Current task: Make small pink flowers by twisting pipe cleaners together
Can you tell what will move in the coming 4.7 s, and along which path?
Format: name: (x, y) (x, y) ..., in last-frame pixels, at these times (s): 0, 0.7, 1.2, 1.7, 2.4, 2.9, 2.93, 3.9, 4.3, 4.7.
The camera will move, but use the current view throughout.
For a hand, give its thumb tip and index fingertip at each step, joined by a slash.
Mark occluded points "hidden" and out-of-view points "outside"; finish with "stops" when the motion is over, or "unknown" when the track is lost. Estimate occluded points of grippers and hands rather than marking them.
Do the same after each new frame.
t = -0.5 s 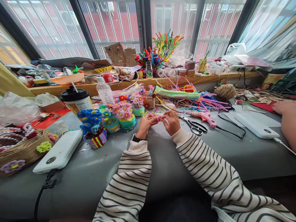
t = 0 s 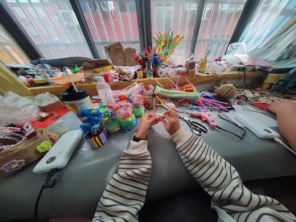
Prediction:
pink pipe cleaner flower: (159, 118) (159, 118) (158, 116) (157, 118) (152, 114) (153, 115) (153, 115) (152, 111) (150, 108) (150, 108)
pale yellow lighter: hidden hidden hidden (163, 115) (167, 110) (169, 106) (168, 106) (166, 108) (161, 115) (158, 114)
left hand: (159, 117)/(156, 117) (159, 117)/(156, 117) (156, 115)/(155, 115) (156, 114)/(155, 114) (151, 111)/(148, 112) (154, 113)/(153, 114) (155, 114)/(154, 114) (152, 111)/(151, 112) (149, 110)/(148, 111) (149, 110)/(148, 110)
right hand: (162, 118)/(161, 119) (162, 118)/(161, 119) (163, 116)/(164, 115) (172, 108)/(171, 109) (164, 113)/(163, 113) (165, 107)/(166, 107) (164, 107)/(165, 107) (164, 106)/(160, 108) (162, 105)/(160, 118) (159, 106)/(160, 118)

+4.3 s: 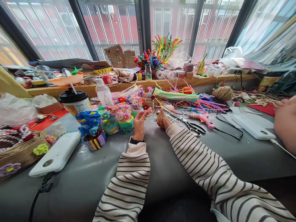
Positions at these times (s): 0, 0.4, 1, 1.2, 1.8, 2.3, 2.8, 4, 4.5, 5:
pale yellow lighter: (160, 117) (157, 116) (157, 115) (157, 116) (157, 117) (157, 117) (156, 117) (156, 117) (161, 117) (169, 113)
right hand: (161, 107)/(159, 120) (158, 108)/(159, 120) (159, 107)/(158, 120) (158, 108)/(158, 120) (157, 110)/(158, 120) (157, 110)/(158, 120) (157, 110)/(158, 120) (156, 110)/(158, 121) (167, 109)/(162, 119) (176, 107)/(167, 116)

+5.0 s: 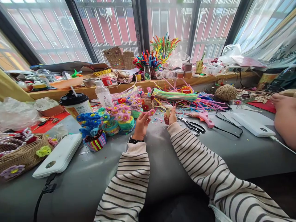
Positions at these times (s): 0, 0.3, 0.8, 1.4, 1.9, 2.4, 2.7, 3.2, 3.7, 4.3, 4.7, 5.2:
pink pipe cleaner flower: (152, 112) (151, 114) (151, 114) (149, 113) (149, 113) (145, 112) (147, 110) (151, 111) (147, 110) (151, 110) (150, 114) (150, 113)
pale yellow lighter: (168, 113) (168, 109) (158, 115) (157, 122) stops
thin dark stem wire: hidden hidden hidden hidden hidden hidden hidden (168, 117) (165, 111) (158, 114) stops
left hand: (148, 113)/(148, 113) (149, 114)/(150, 114) (148, 114)/(150, 113) (146, 112)/(147, 109) (149, 115)/(151, 112) (149, 113)/(143, 112) (150, 113)/(147, 114) (154, 115)/(152, 112) (150, 114)/(148, 112) (153, 116)/(152, 115) stops
right hand: (175, 106)/(166, 116) (167, 108)/(164, 110) (160, 118)/(160, 112) (167, 114)/(166, 113) (171, 120)/(174, 121) (173, 123)/(175, 122) (174, 124)/(175, 124) (170, 123)/(171, 123) (163, 117)/(169, 115) (155, 122)/(158, 116) stops

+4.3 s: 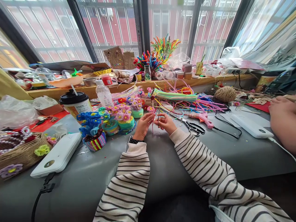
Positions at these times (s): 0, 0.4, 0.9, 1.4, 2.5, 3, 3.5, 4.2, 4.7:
pink pipe cleaner flower: (151, 110) (151, 114) (150, 113) (147, 111) (152, 114) (152, 112) (155, 103) stops
right hand: (155, 122)/(158, 116) (155, 122)/(159, 115) (155, 121)/(159, 116) (155, 122)/(160, 116) (155, 121)/(160, 120) (155, 120)/(158, 121) (153, 123)/(156, 126) stops

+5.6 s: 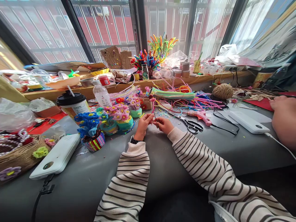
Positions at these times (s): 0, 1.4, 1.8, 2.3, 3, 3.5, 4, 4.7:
right hand: (153, 122)/(154, 124) (152, 122)/(155, 123) (153, 121)/(155, 125) (153, 121)/(155, 124) (153, 120)/(155, 125) (154, 120)/(157, 119) stops

